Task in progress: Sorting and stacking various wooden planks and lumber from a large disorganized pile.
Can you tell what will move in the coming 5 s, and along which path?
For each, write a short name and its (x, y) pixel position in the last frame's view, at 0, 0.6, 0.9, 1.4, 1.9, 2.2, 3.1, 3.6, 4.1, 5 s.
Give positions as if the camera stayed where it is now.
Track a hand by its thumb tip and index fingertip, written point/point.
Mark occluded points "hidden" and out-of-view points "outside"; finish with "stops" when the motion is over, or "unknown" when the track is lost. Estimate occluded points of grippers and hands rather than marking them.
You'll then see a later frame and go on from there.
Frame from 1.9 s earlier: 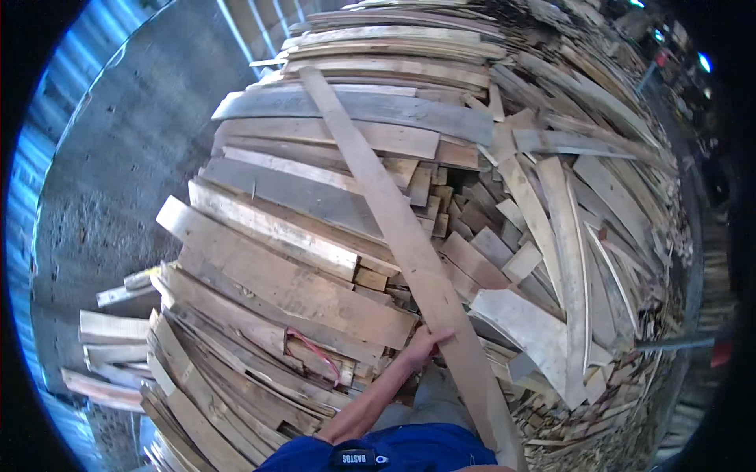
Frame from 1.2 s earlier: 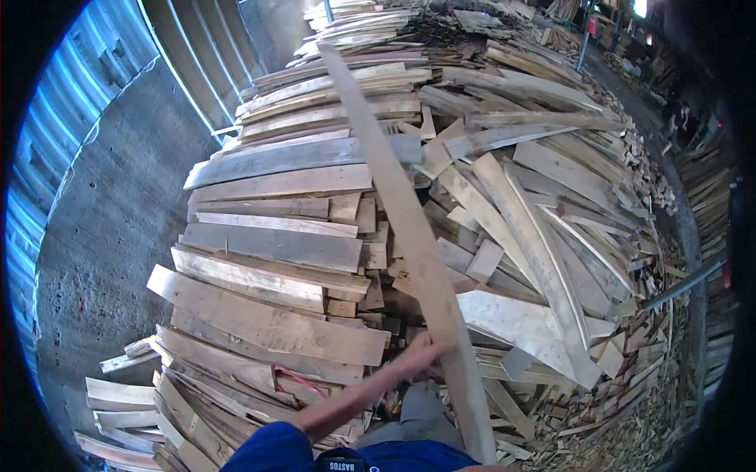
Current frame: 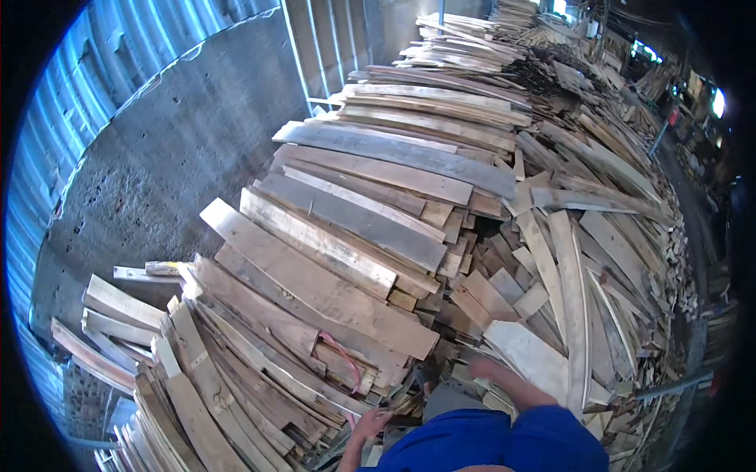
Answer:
dark grey plank: (354, 221) (354, 221) (354, 221) (354, 221) (354, 221) (354, 221) (361, 230) (355, 230) (335, 280) (324, 296)
narrow whitish slat: (366, 203) (366, 203) (366, 203) (366, 203) (362, 199) (361, 207) (373, 218) (368, 217) (353, 273) (341, 298)
left hand: (396, 415)/(394, 408) (309, 459)/(311, 453) outside (376, 375)/(379, 372) (396, 400)/(396, 402) (394, 372)/(399, 375) (389, 353)/(392, 358) (385, 365)/(390, 370) (369, 352)/(381, 350) (365, 382)/(371, 376)
right hand: (475, 375)/(479, 374) (495, 374)/(492, 376) (455, 369)/(457, 372) (441, 293)/(451, 284) (427, 246)/(438, 222) (426, 251)/(434, 248) (424, 258)/(435, 242) (422, 261)/(429, 260) (388, 350)/(393, 353) (375, 387)/(377, 379)

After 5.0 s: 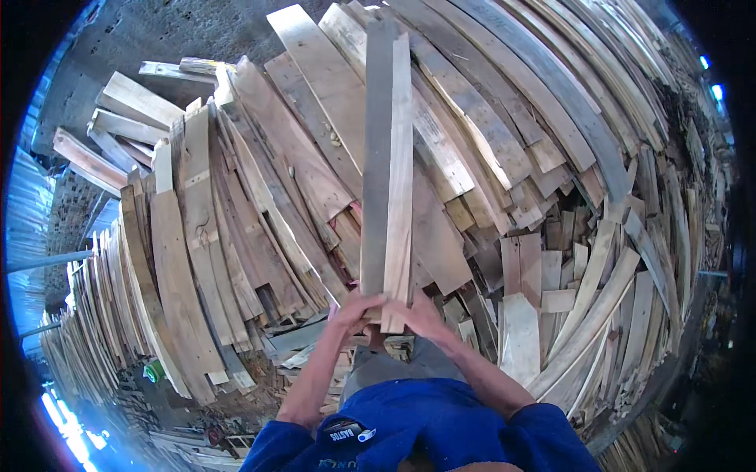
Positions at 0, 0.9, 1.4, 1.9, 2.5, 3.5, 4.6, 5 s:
dark grey plank: (377, 159) (314, 221) (143, 295) (169, 271) stops
narrow whitish slat: (400, 177) (315, 246) (175, 310) (202, 288) stops
short brown plank with nail holes: hidden hidden hidden (450, 136) (444, 141) (380, 184) (385, 188) (383, 192)
left hand: (377, 296)/(383, 286) (335, 400)/(318, 385) (219, 419)/(211, 415) (346, 370)/(340, 361) (360, 328)/(354, 322) (394, 260)/(382, 256) (409, 257)/(406, 261) (410, 263)/(402, 267)
right hand: (386, 308)/(388, 293) (324, 250)/(309, 254) (188, 318)/(198, 304) (492, 308)/(497, 311) (496, 215)/(503, 214) (557, 173)/(564, 179) (579, 189)/(594, 183) (593, 194)/(597, 187)

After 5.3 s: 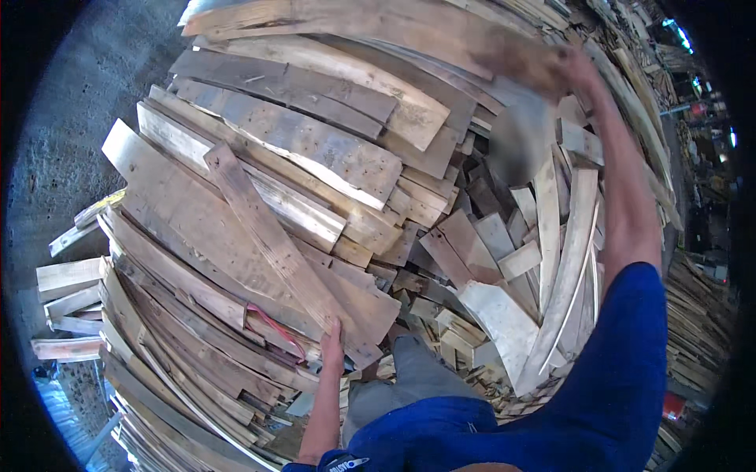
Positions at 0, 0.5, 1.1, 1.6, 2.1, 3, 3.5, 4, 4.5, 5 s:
short brown plank with nail holes: (283, 254) (281, 248) (266, 240) (240, 235) (296, 289) (190, 383) (179, 463) hidden hidden hidden
wide worn brown plank: (390, 29) (348, 101) (287, 223) (270, 242) (317, 219) (295, 156) stops
left hand: (334, 321)/(334, 321) (336, 320)/(338, 320) (330, 335)/(345, 328) (316, 356)/(314, 340) (325, 350)/(338, 339) (240, 425)/(251, 416) outside (244, 413)/(242, 402) (319, 220)/(310, 205) (332, 133)/(303, 111)
right hand: (541, 62)/(543, 53) (492, 174)/(493, 173) (368, 342)/(369, 338) (321, 343)/(325, 330) (373, 289)/(380, 282) (357, 273)/(359, 260) (389, 306)/(397, 298) (423, 302)/(432, 298) (461, 329)/(461, 324) (475, 290)/(472, 290)

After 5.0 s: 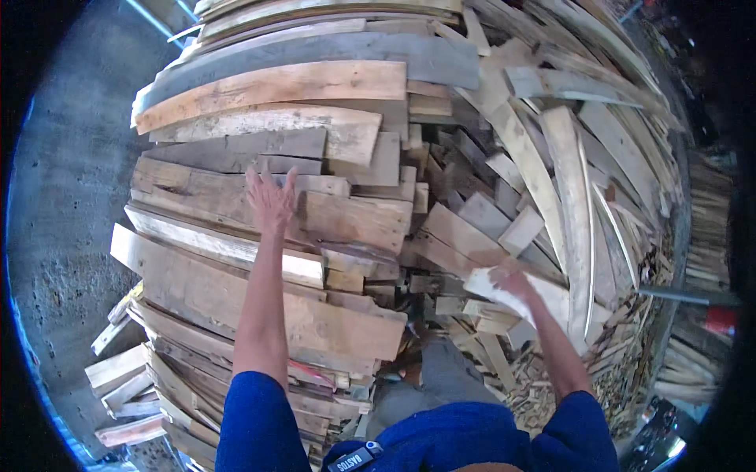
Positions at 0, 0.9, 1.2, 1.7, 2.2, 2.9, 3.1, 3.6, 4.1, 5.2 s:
long blue-grey plank: (313, 50) (299, 49) (279, 51) (247, 75) (268, 70) (292, 86) (305, 129) (263, 146) (222, 124) (222, 124)
orange-tan plank: (272, 85) (272, 85) (272, 85) (272, 85) (272, 85) (266, 118) (244, 144) (257, 110) stops
thin pale plank: hidden (235, 48) (235, 48) (235, 48) (235, 48) (235, 48) (235, 48) (235, 48) (220, 42) (246, 70)
left hand: (278, 180)/(247, 170) (297, 177)/(260, 170) (298, 173)/(262, 166) (288, 175)/(259, 171) (284, 178)/(261, 174) (275, 174)/(250, 171) (257, 177)/(236, 178) (261, 124)/(231, 124) (273, 126)/(241, 127) (278, 130)/(246, 128)
right hand: (479, 277)/(478, 277) (337, 48)/(362, 30) (348, 44)/(372, 31) (334, 75)/(356, 65) (321, 88)/(340, 75) (308, 103)/(322, 85) (309, 152)/(322, 134) (314, 196)/(307, 164) (320, 54)/(324, 28) (371, 95)/(375, 77)

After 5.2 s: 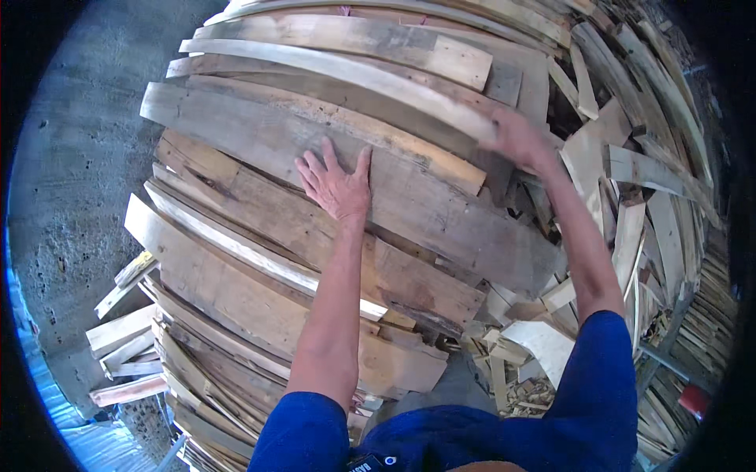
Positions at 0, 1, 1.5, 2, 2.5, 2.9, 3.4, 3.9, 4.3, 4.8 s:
thin pale plank: (348, 71) (326, 86) hidden hidden hidden hidden hidden hidden hidden hidden
pale striped plank: (354, 38) (354, 38) (354, 38) (318, 36) (313, 61) (316, 63) (334, 73) (264, 156) (227, 302) (225, 435)
reddish knotty plank: (431, 85) (431, 85) (431, 85) (431, 85) (431, 85) (431, 85) (431, 85) (431, 85) (431, 85) (352, 91)
right hand: (487, 143)/(493, 118) (445, 163)/(463, 151) outside (432, 62)/(447, 42) (418, 111)/(427, 88) (417, 110)/(425, 76) (429, 93)/(441, 101) (347, 183)/(354, 188) (215, 444)/(211, 434) (424, 136)/(439, 110)

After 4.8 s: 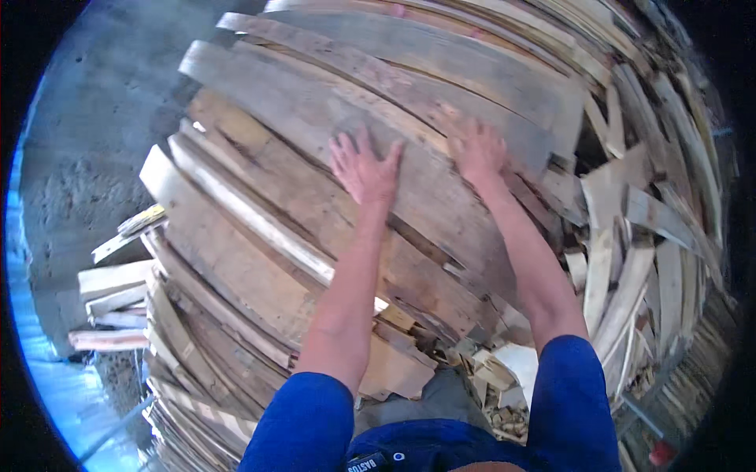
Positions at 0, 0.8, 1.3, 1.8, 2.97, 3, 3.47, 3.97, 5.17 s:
long blue-grey plank: (366, 147) (366, 147) (366, 147) (366, 147) (366, 147) (366, 147) (366, 147) (366, 147) (377, 126)
reddish knotty plank: (396, 85) (364, 91) (405, 135) (415, 188) hidden hidden hidden hidden hidden
wide grey board: (431, 50) (431, 50) (431, 50) (431, 50) (412, 51) (413, 52) (399, 144) (461, 62) (442, 113)
left hand: (400, 142)/(358, 123) (403, 144)/(362, 124) (393, 149)/(357, 127) (380, 159)/(350, 137) (393, 145)/(354, 124) (394, 146)/(355, 124) (385, 161)/(358, 136) (400, 144)/(361, 125) (359, 184)/(342, 168)
right hand: (457, 141)/(476, 120) (456, 152)/(471, 129) (480, 179)/(478, 188) (452, 238)/(453, 252) (544, 85)/(557, 99) (547, 85)/(554, 98) (482, 216)/(471, 219) (588, 100)/(581, 110) (476, 212)/(479, 186)

